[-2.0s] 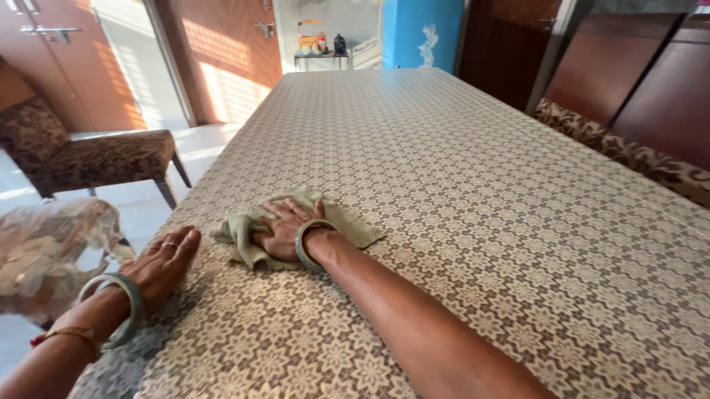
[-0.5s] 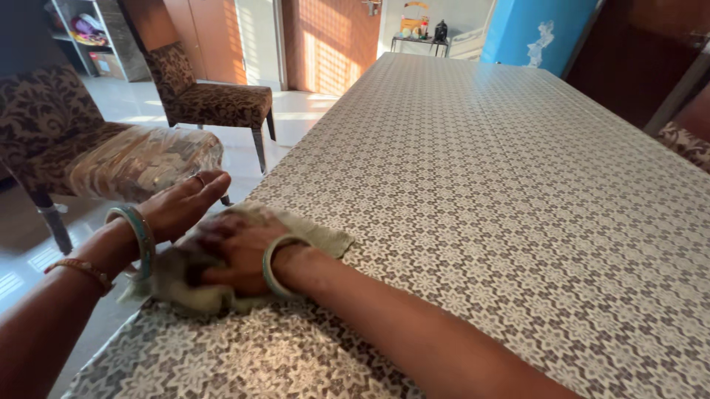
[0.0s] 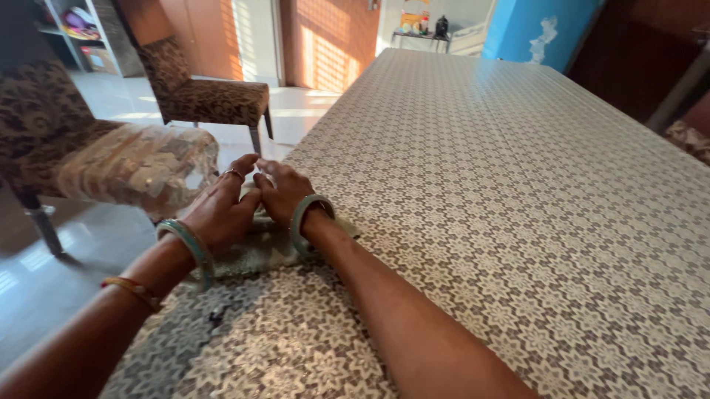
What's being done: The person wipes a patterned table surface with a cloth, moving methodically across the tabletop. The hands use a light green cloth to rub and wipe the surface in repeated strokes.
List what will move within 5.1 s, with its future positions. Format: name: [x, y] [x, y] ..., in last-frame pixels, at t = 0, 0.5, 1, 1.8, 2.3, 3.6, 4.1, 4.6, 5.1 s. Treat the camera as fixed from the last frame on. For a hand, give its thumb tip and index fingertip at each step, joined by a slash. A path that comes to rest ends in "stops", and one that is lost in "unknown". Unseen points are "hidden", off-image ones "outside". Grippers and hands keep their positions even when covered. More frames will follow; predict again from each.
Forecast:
light green cloth: [264, 238] [261, 245] [290, 258] [476, 294] [437, 236] [515, 225] [533, 283] [534, 222] [542, 235]
left hand: [255, 190]/[252, 155] [295, 228]/[307, 186] [335, 256]/[326, 221] [584, 326]/[561, 276] [517, 232]/[500, 204] [582, 245]/[576, 215] [599, 328]/[587, 300] [612, 261]/[610, 224] [617, 266]/[604, 239]
right hand: [254, 179]/[256, 161] [315, 174]/[317, 177] [355, 192]/[354, 197] [594, 238]/[569, 258] [703, 311]/[650, 276] outside outside/[689, 241] outside/[708, 256] outside/[691, 283]

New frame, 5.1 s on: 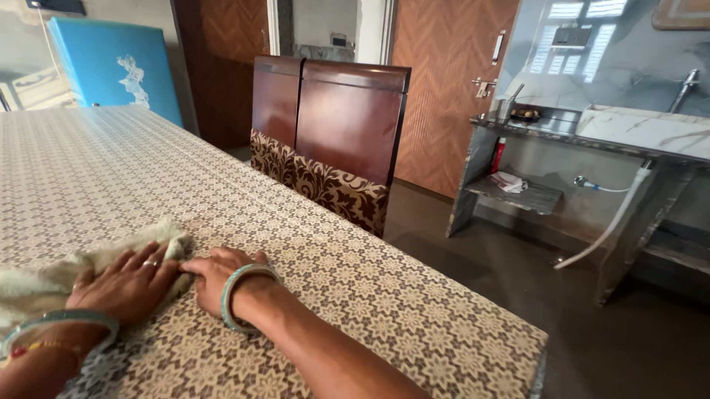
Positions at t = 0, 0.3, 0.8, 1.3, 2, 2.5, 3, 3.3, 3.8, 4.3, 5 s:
light green cloth: [94, 283] [94, 311] [152, 280] [157, 289] [184, 250] [188, 273] [181, 283] [160, 264] outside outside outside
left hand: [173, 273]/[173, 253] [184, 321]/[187, 295] [229, 274]/[215, 246] [250, 298]/[242, 259] [256, 246]/[243, 228] [261, 273]/[239, 249] [119, 291]/[117, 261] outside outside outside outside
right hand: [204, 291]/[191, 265] [230, 288]/[211, 262] [253, 268]/[263, 249] [263, 265]/[269, 244] [264, 271]/[272, 248] [283, 266]/[290, 248] [187, 277]/[205, 273] [131, 277]/[163, 242] outside outside outside

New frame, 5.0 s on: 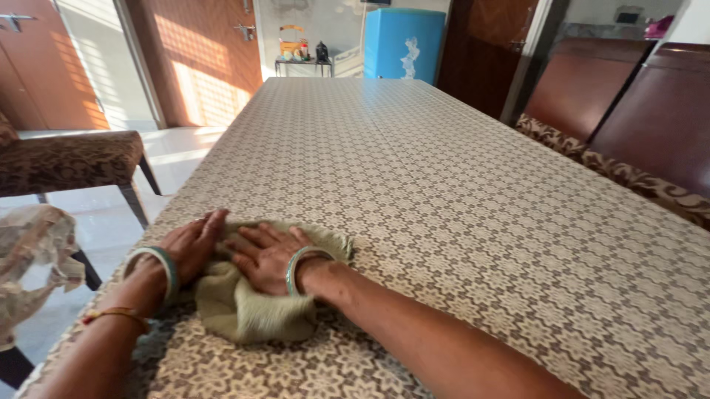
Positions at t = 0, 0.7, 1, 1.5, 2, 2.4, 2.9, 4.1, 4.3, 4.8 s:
light green cloth: [272, 279] [253, 253] [253, 284] [257, 284] [246, 246] [223, 256] [204, 314] [373, 278] [374, 257] [343, 284]
left hand: [218, 217]/[218, 213] [207, 203]/[203, 196] [176, 177]/[193, 183] [213, 183]/[235, 200] [189, 191]/[194, 199] [170, 180]/[182, 191] [165, 187]/[186, 198] [284, 256]/[282, 235] [278, 255]/[279, 237] [266, 253]/[271, 232]
right hand: [230, 261]/[227, 241] [217, 250]/[213, 222] [215, 283]/[212, 256] [224, 271]/[223, 252] [205, 227]/[208, 214] [193, 260]/[187, 234] [155, 305]/[153, 285] [381, 247]/[397, 227] [361, 223]/[368, 203] [300, 300]/[288, 268]

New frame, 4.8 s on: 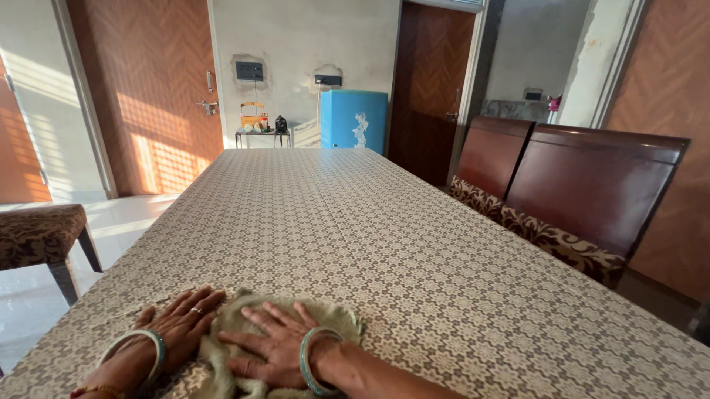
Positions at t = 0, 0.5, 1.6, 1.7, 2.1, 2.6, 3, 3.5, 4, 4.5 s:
light green cloth: [280, 346] [380, 314] [322, 319] [325, 318] [328, 316] [344, 370] [417, 332] [417, 377] [426, 328] [446, 375]
left hand: [209, 319]/[217, 295] [251, 312]/[227, 288] [264, 299]/[239, 275] [265, 298]/[240, 274] [266, 299]/[239, 274] [267, 303]/[245, 278] [343, 304]/[321, 275] [347, 301]/[336, 280] [355, 304]/[333, 279] [341, 300]/[325, 278]
right hand: [231, 367]/[226, 334] [378, 289]/[381, 267] [295, 299]/[295, 272] [306, 291]/[311, 261] [302, 305]/[309, 276] [333, 341]/[342, 295] [409, 301]/[425, 267] [377, 363]/[373, 311] [416, 299]/[411, 272] [426, 373]/[403, 330]

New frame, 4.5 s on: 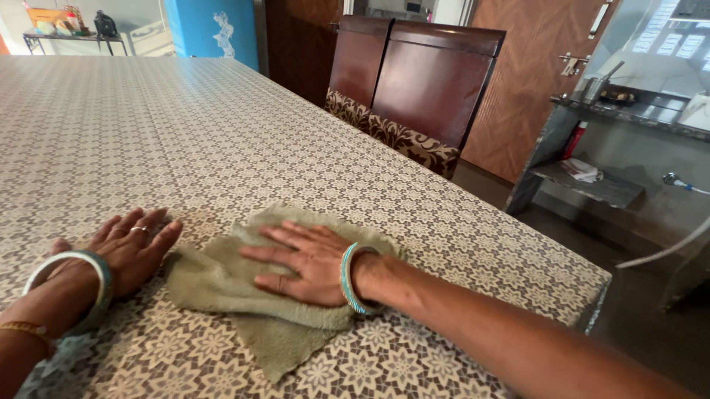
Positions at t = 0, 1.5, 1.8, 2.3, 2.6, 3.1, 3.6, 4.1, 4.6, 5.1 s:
light green cloth: [286, 283] [360, 225] [369, 253] [400, 245] [388, 220] [424, 277] [409, 232] [415, 246] [477, 287] [481, 272]
left hand: [179, 233]/[162, 213] [300, 237]/[280, 213] [299, 238]/[279, 215] [356, 233]/[335, 206] [354, 237]/[335, 210] [359, 234]/[335, 208] [377, 236]/[352, 205] [376, 242]/[345, 211] [395, 244]/[373, 211] [440, 252]/[422, 229]
right hand: [258, 284]/[244, 249] [343, 213]/[353, 189] [348, 253]/[352, 218] [378, 233]/[390, 204] [367, 214]/[384, 190] [412, 273]/[407, 235] [396, 220]/[398, 194] [410, 236]/[412, 209] [493, 272]/[502, 241] [499, 263]/[506, 236]

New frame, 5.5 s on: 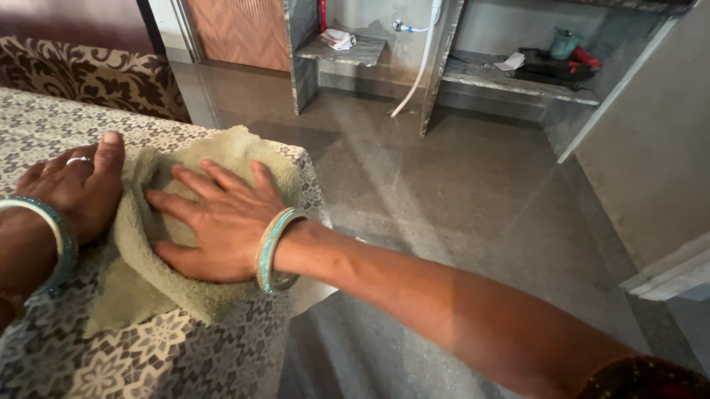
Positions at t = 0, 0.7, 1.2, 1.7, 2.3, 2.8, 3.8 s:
light green cloth: [197, 227] [254, 223] [270, 212] [274, 226] [271, 206] [180, 227] outside
left hand: [110, 140]/[95, 151] [205, 178]/[183, 147] [224, 188]/[213, 160] [228, 201]/[200, 154] [188, 185]/[183, 141] [51, 110]/[79, 99] outside
right hand: [157, 255]/[153, 192] [227, 223]/[276, 167] [261, 185]/[322, 174] [268, 225]/[307, 213] [252, 194]/[281, 161] [86, 278]/[71, 209] outside

